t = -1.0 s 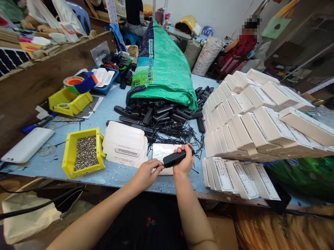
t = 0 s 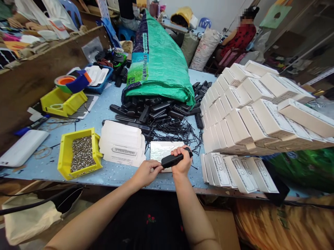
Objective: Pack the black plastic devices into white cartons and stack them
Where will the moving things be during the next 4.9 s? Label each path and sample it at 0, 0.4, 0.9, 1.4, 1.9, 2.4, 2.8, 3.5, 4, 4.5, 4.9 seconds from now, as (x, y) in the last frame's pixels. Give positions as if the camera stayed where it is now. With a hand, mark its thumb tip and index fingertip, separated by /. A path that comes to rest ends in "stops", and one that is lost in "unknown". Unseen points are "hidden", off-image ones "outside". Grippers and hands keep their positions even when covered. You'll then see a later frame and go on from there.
black plastic device: (175, 159) (173, 161) (175, 159) (191, 152) (187, 154) (168, 150) (168, 150) (168, 150) (162, 161) (177, 164) (144, 163)
white carton: (123, 144) (123, 144) (123, 144) (123, 144) (121, 142) (125, 159) (132, 168) (129, 178) (136, 163) (156, 171) (142, 166)
left hand: (162, 167)/(162, 174) (161, 166)/(161, 172) (161, 166)/(163, 168) (161, 171)/(163, 165) (127, 161)/(131, 149) (128, 163)/(133, 163) (137, 179)/(136, 153) (140, 166)/(134, 146) (131, 157)/(138, 157) (154, 179)/(156, 157) (146, 172)/(143, 156)
right hand: (181, 149)/(183, 150) (181, 150)/(183, 151) (183, 150)/(184, 150) (185, 146)/(188, 146) (192, 143)/(193, 144) (155, 159)/(155, 149) (141, 172)/(145, 172) (159, 164)/(149, 156) (164, 165)/(175, 152) (172, 162)/(187, 155) (193, 163)/(189, 164)

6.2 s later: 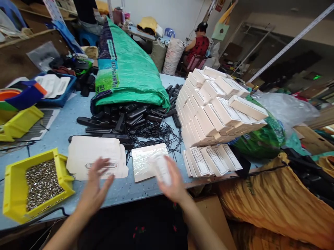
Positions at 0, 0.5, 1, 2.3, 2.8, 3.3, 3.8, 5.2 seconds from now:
black plastic device: hidden hidden (137, 131) (148, 162) (157, 156) (155, 155) (155, 155) (117, 176)
white carton: (161, 169) (208, 161) stops
white carton: (97, 155) (97, 155) (97, 155) (94, 157) (101, 169) (116, 184) (120, 184) (116, 178)
left hand: (108, 171)/(99, 156) (55, 176)/(56, 180) (94, 176)/(96, 175) (109, 179)/(110, 165) (105, 176)/(112, 170) (122, 201)/(120, 164) (135, 182)/(121, 155) (124, 181)/(114, 165)
right hand: (161, 182)/(165, 157) (153, 132)/(149, 124) (142, 134)/(143, 126) (148, 157)/(151, 158) (158, 148)/(162, 144) (127, 190)/(131, 188) (130, 175)/(124, 169) (134, 134)/(133, 135)

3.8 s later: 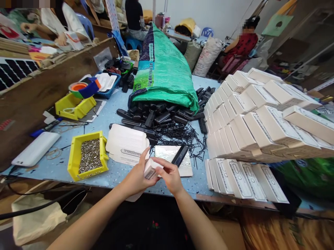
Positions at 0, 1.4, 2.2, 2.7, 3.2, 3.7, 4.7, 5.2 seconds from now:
black plastic device: (180, 156) (142, 165) hidden hidden hidden hidden hidden hidden
black plastic device: hidden hidden hidden hidden hidden hidden (179, 160) (168, 157)
white carton: (146, 174) (141, 167) (146, 163) (146, 163) (262, 176) (259, 180) stops
left hand: (157, 176)/(148, 147) (146, 172)/(140, 155) (149, 170)/(149, 161) (152, 168)/(142, 147) (100, 150)/(99, 143) (96, 155)/(95, 160) (96, 152)/(97, 153) (151, 163)/(152, 159)
right hand: (156, 168)/(150, 161) (161, 131)/(160, 131) (155, 155)/(155, 146) (143, 174)/(142, 159) (261, 183)/(274, 173) (218, 166)/(224, 157) (184, 151)/(184, 149) (176, 147)/(176, 146)

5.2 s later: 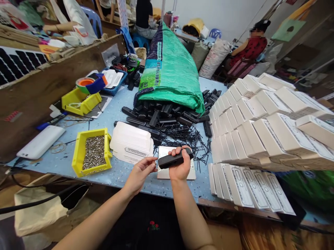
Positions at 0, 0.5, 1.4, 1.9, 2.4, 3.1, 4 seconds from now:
black plastic device: (174, 159) (176, 160) (176, 162) (180, 162) (180, 163) (180, 163) (148, 164)
white carton: (131, 142) (131, 142) (131, 142) (131, 141) (143, 172) (145, 178) (144, 171)
left hand: (156, 164)/(157, 160) (160, 166)/(158, 165) (160, 168)/(155, 166) (129, 160)/(135, 157) (147, 187)/(150, 158) (159, 178)/(154, 148) (148, 177)/(139, 157)
right hand: (183, 150)/(183, 149) (186, 152)/(186, 151) (185, 153)/(185, 153) (181, 153)/(190, 148) (148, 180)/(151, 179) (158, 171)/(152, 162) (158, 161)/(154, 149)

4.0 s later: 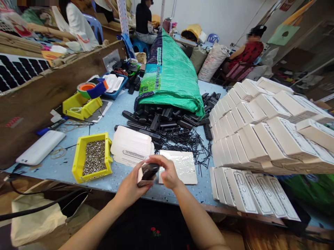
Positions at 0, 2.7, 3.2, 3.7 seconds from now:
white carton: (146, 177) (276, 197) (282, 199) (282, 199)
right hand: (160, 167)/(155, 155) (277, 191)/(278, 187) (207, 151)/(204, 145) (175, 135)/(175, 130)

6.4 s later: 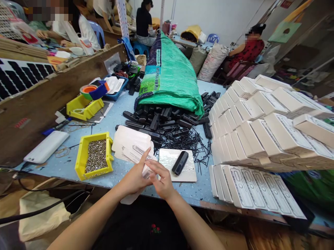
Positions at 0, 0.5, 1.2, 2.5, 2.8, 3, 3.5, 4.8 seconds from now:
black plastic device: (180, 163) (181, 166) (140, 171) hidden hidden hidden hidden hidden
black plastic device: hidden hidden hidden hidden hidden hidden (160, 126) (170, 161)
white carton: (141, 177) (141, 163) (141, 172) (150, 173) (263, 187) (263, 192) stops
left hand: (155, 178)/(149, 150) (132, 154)/(137, 152) (144, 177)/(139, 161) (146, 168)/(142, 151) (101, 154)/(103, 149) (103, 156)/(102, 159) (105, 153)/(105, 152) (155, 169)/(148, 168)
right hand: (153, 171)/(147, 162) (177, 166)/(183, 157) (159, 124)/(160, 127) (150, 190)/(160, 159) (252, 188)/(261, 176) (210, 162)/(210, 155) (156, 130)/(160, 125) (175, 151)/(174, 154)

